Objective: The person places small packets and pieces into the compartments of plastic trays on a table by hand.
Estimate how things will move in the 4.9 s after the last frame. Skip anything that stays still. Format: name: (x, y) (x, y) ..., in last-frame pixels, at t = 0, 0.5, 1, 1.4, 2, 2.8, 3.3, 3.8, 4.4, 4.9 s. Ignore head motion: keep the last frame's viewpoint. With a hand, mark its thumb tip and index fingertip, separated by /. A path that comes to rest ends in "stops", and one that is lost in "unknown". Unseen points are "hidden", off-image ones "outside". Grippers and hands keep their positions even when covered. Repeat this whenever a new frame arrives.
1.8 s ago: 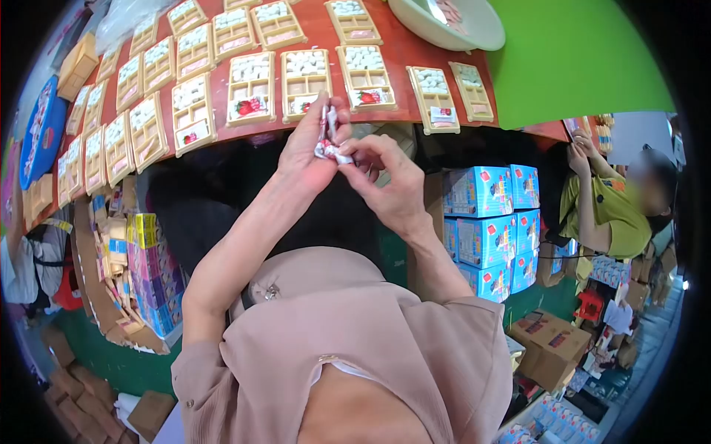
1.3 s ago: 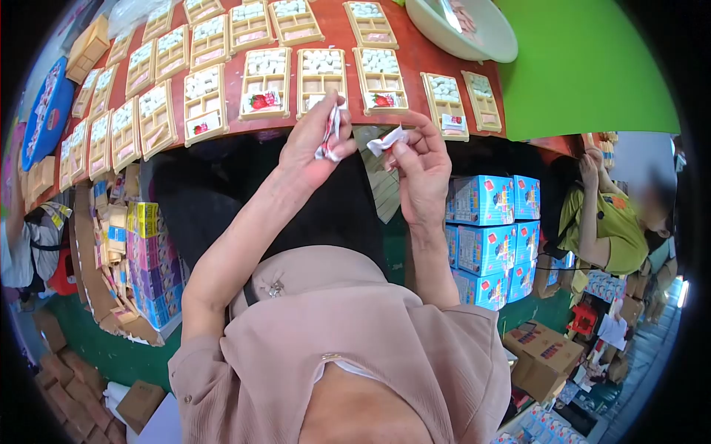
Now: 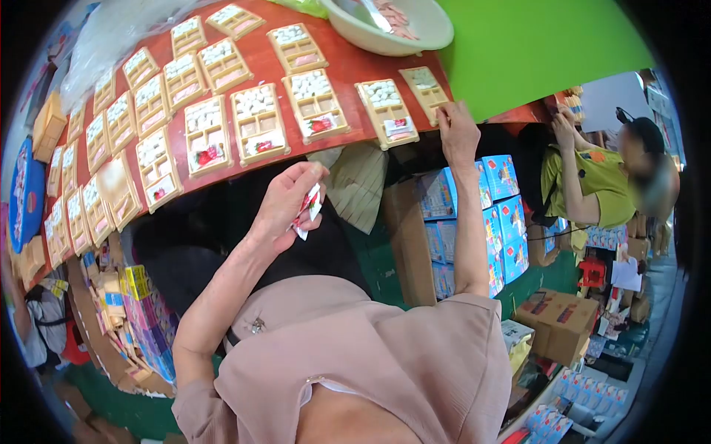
first bunch of strawberry sachets: (309, 209) (296, 200) (254, 200) (236, 201) (212, 201) (191, 225) (171, 249) (145, 271) (145, 270) (139, 266)
strawberry sachet: hidden hidden (288, 84) (309, 61) (303, 61) stops
strawberry sachet: hidden hidden hidden hidden (232, 145) (224, 78) stops
strawberry sachet: hidden hidden hidden hidden hidden hidden (138, 211) (108, 220) (96, 241) (104, 222)
left hand: (318, 166)/(325, 176) (294, 153)/(308, 167) (247, 158)/(261, 167) (227, 159)/(243, 165) (198, 158)/(214, 164) (160, 177)/(183, 191) (140, 218)/(164, 214) (117, 252)/(133, 238) (114, 256)/(130, 239) (112, 254)/(125, 237)
right hand: (441, 110)/(443, 109) (322, 176)/(305, 165) (304, 78)/(304, 78) (316, 49)/(317, 46) (216, 148)/(207, 139) (185, 207)/(169, 204) (153, 195)/(155, 193) (114, 202)/(116, 198) (118, 228)/(108, 222) (109, 210)/(111, 204)

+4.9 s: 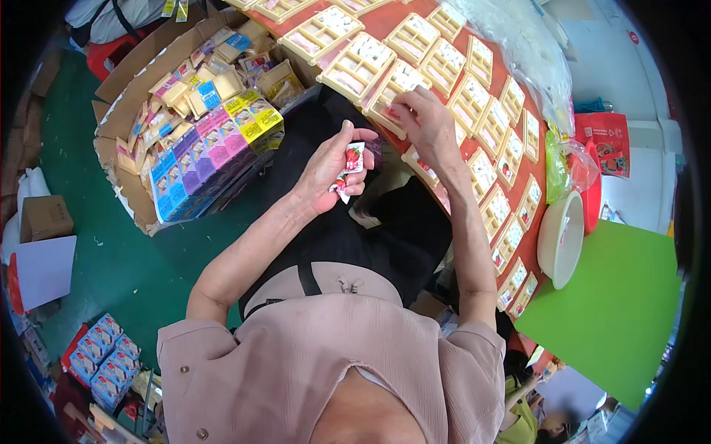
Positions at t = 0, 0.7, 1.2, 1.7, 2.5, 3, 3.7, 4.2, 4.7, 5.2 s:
first bunch of strawberry sachets: (350, 169) (358, 159) (357, 159) (344, 163) (321, 168) (298, 151) (343, 163) hidden hidden hidden
strawberry sachet: hidden hidden hidden hidden (360, 132) (345, 77) stops
strawberry sachet: hidden hidden hidden hidden hidden hidden hidden (334, 122) (314, 114) (302, 38)
left hand: (346, 122)/(373, 138) (355, 113)/(381, 128) (351, 111)/(381, 127) (335, 101)/(367, 134) (350, 112)/(351, 119) (295, 98)/(311, 105) (331, 133)/(350, 147) (325, 117)/(334, 123) (317, 112)/(321, 108) (247, 60)/(279, 62)
right hand: (397, 108)/(399, 105) (397, 104)/(396, 94) (390, 121)/(387, 109) (358, 142)/(352, 128) (367, 119)/(364, 113) (329, 109)/(332, 96) (359, 155)/(361, 150) (347, 119)/(349, 116) (325, 103)/(326, 101) (303, 25)/(305, 24)

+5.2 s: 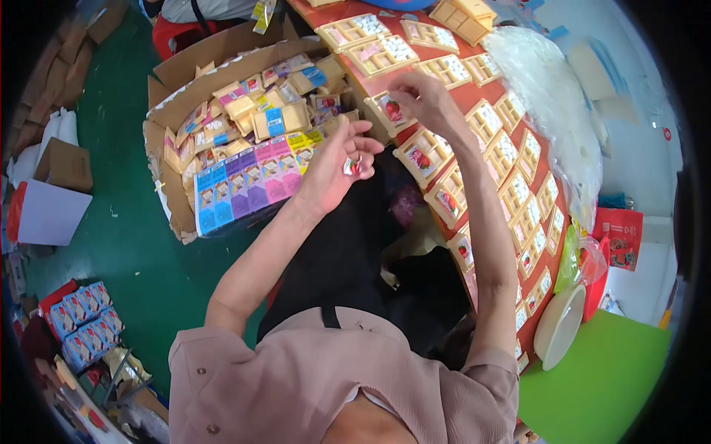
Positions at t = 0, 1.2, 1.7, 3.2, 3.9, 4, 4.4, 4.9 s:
strawberry sachet: (352, 166) (388, 83) (422, 83) (405, 53) (386, 64) (383, 66) (370, 73) (370, 73)
left hand: (341, 118)/(368, 129) (359, 47)/(352, 40) (359, 51)/(371, 48) (364, 59)/(361, 49) (364, 84)/(369, 53) (362, 84)/(368, 54) (367, 80)/(365, 53) (369, 76)/(365, 54)
right hand: (395, 95)/(396, 94) (398, 88)/(398, 92) (432, 85)/(430, 88) (410, 53)/(410, 57) (380, 78)/(382, 71) (374, 85)/(372, 74) (398, 37)/(399, 37) (382, 33)/(388, 33)

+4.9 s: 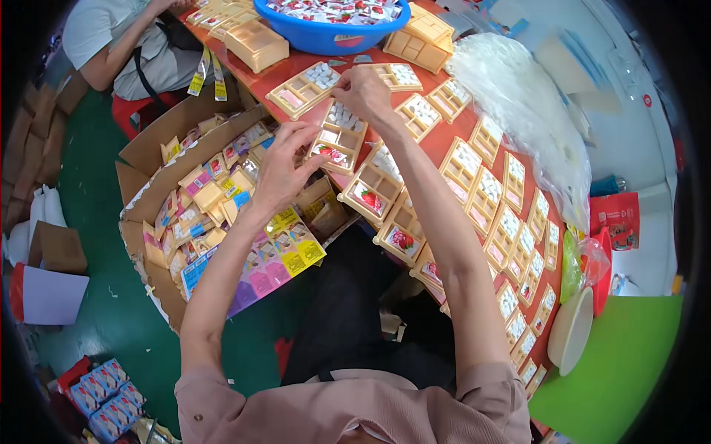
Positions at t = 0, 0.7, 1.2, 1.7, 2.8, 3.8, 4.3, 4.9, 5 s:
left hand: (327, 157)/(318, 131) (359, 141)/(359, 109) (362, 145)/(360, 126) (351, 151)/(349, 132) (316, 160)/(314, 141) (332, 222)/(337, 197) (433, 263)/(438, 243) (490, 279)/(497, 262) (496, 284)/(504, 266)
right hand: (334, 92)/(340, 88) (486, 141)/(484, 141) (423, 131)/(421, 127) (374, 111)/(375, 108) (353, 136)/(352, 128) (618, 239)/(619, 236) (590, 277)/(596, 272) (575, 281)/(577, 272) (579, 278)/(583, 270)

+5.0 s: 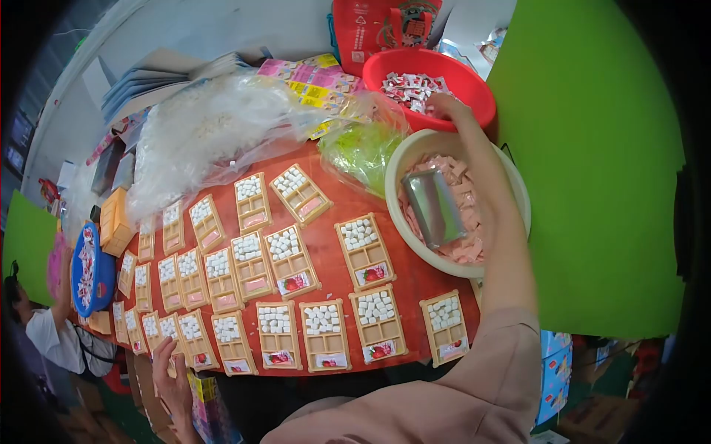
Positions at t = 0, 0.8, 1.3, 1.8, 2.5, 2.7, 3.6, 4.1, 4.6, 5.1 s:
second bunch of strawberry sachets: hidden (427, 78) (189, 252) (166, 295) (173, 300) (183, 312) (208, 362) (196, 372) (193, 390) (199, 395)
strawberry sachet: hidden hidden hidden hidden hidden hidden (238, 268) (233, 297) (228, 296) (225, 298)
left hand: (179, 359)/(173, 345) (220, 339)/(222, 322) (167, 251)/(189, 233) (153, 287)/(166, 274) (170, 289)/(180, 277) (173, 290)/(182, 280) (183, 342)/(196, 343) (171, 352)/(185, 358) (171, 373)/(183, 374) (176, 378)/(188, 379)
right hand: (431, 121)/(426, 109) (419, 60)/(426, 58) (184, 274)/(177, 247) (150, 318)/(157, 303) (161, 327)/(165, 318) (166, 319)/(168, 313) (228, 271)/(230, 266) (215, 282)/(215, 276) (233, 268)/(233, 263) (226, 305)/(221, 296)

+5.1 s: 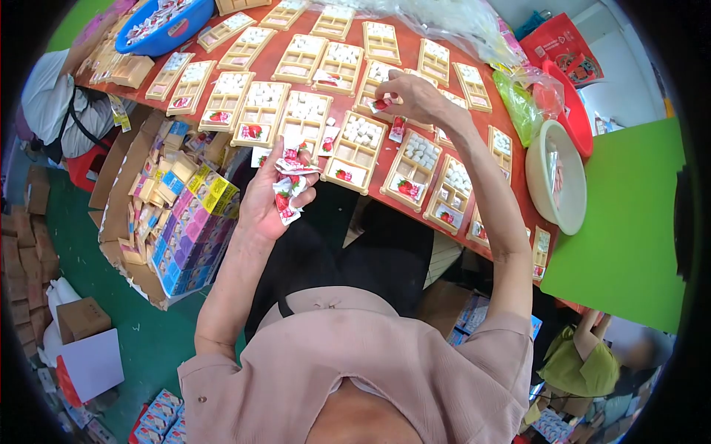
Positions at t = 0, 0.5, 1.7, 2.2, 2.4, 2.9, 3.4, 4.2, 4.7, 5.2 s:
second bunch of strawberry sachets: (291, 178) (294, 185) (311, 189) (312, 198) (308, 201) (288, 215) (284, 210) (270, 205) stops
strawberry sachet: (397, 129) (397, 129) (397, 129) (394, 129) (412, 104) hidden hidden hidden hidden hidden
strawberry sachet: (329, 140) (329, 140) (329, 140) (329, 140) (329, 140) (324, 142) (321, 124) (285, 74) (289, 67) (284, 68)
left hand: (274, 140)/(298, 148) (280, 145)/(301, 153) (297, 149)/(324, 156) (297, 158)/(322, 168) (295, 160)/(318, 169) (272, 180)/(290, 192) (269, 173)/(288, 187) (254, 171)/(273, 183) stops
right hand: (386, 108)/(383, 99) (399, 82)/(410, 87) (436, 99)/(435, 95) (401, 126)/(395, 119) (417, 104)/(420, 101) (339, 135)/(337, 130) (336, 118)/(337, 115) (282, 84)/(287, 69) (293, 61)/(289, 57) (328, 118)/(330, 110)

